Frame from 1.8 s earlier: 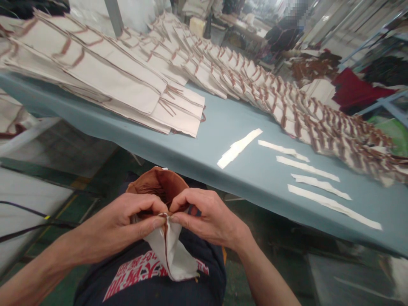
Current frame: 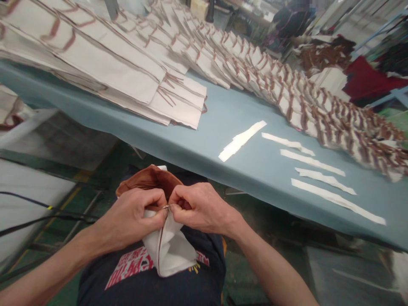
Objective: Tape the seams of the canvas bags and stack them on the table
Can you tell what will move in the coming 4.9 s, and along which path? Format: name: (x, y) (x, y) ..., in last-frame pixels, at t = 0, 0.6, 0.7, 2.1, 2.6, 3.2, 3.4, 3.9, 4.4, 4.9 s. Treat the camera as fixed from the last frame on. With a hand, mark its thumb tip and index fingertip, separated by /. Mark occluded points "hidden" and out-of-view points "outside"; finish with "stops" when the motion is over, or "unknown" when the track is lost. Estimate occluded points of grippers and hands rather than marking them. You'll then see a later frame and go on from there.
cream canvas bag with brown lining: (163, 220) (164, 212) (165, 212) (167, 222) (172, 223) (172, 222) (171, 223) (168, 223) (171, 227) (175, 220)
left hand: (161, 210)/(150, 220) (156, 196)/(154, 212) (158, 196)/(156, 210) (152, 204)/(164, 218) (156, 212)/(167, 223) (150, 204)/(156, 219) (153, 198)/(166, 207) (172, 187)/(165, 205) (181, 211)/(152, 226) (168, 215)/(159, 240)
right hand: (173, 209)/(174, 212) (163, 206)/(170, 206) (163, 205)/(173, 206) (163, 219)/(176, 214) (157, 210)/(184, 220) (158, 223)/(182, 226) (156, 229)/(185, 229) (176, 210)/(181, 223) (168, 216)/(184, 230) (168, 228)/(185, 234)

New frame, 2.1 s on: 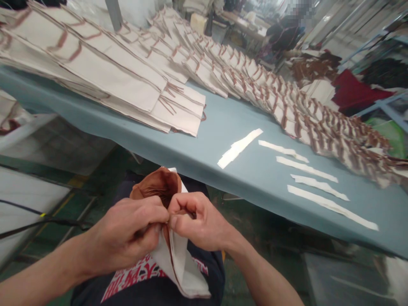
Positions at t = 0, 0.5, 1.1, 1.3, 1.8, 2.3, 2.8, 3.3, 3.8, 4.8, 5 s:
cream canvas bag with brown lining: (170, 231) (175, 233) (175, 232) (174, 232) (171, 232) (174, 236) (178, 230) (176, 234) (170, 239) (179, 232) (183, 234)
left hand: (155, 213)/(167, 227) (159, 221)/(169, 233) (153, 214)/(159, 228) (156, 208)/(169, 217) (175, 195)/(167, 214) (183, 220)/(154, 235) (171, 224)/(162, 250) (163, 223)/(155, 248) (161, 229)/(144, 239) (189, 219)/(161, 238) (183, 210)/(155, 228)
right hand: (166, 228)/(178, 223) (163, 220)/(186, 229) (163, 234)/(184, 235) (161, 239)/(187, 238) (178, 219)/(183, 232) (170, 226)/(186, 239) (172, 238)/(187, 243) (168, 240)/(181, 247) (174, 232)/(173, 241) (179, 224)/(191, 229) (187, 219)/(195, 229)

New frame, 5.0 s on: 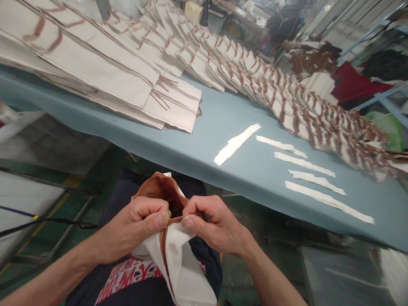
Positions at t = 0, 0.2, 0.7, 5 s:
cream canvas bag with brown lining: (173, 238) (175, 241) (170, 244) (169, 223)
left hand: (171, 213)/(145, 232) (177, 221)/(147, 235) (160, 239)/(143, 266) (211, 262)/(181, 280)
right hand: (176, 222)/(188, 231) (176, 223)/(193, 229) (171, 226)/(189, 237) (192, 178)/(174, 188)

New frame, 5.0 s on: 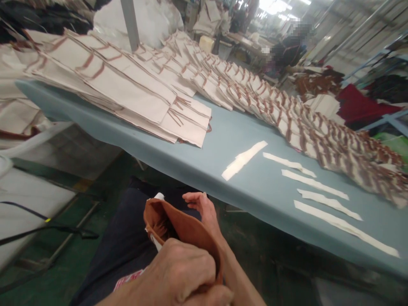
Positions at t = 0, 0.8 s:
cream canvas bag with brown lining: (180, 235) (183, 244)
left hand: (221, 281)/(192, 297) (199, 260)/(179, 279)
right hand: (203, 192)/(184, 200) (208, 221)/(186, 240)

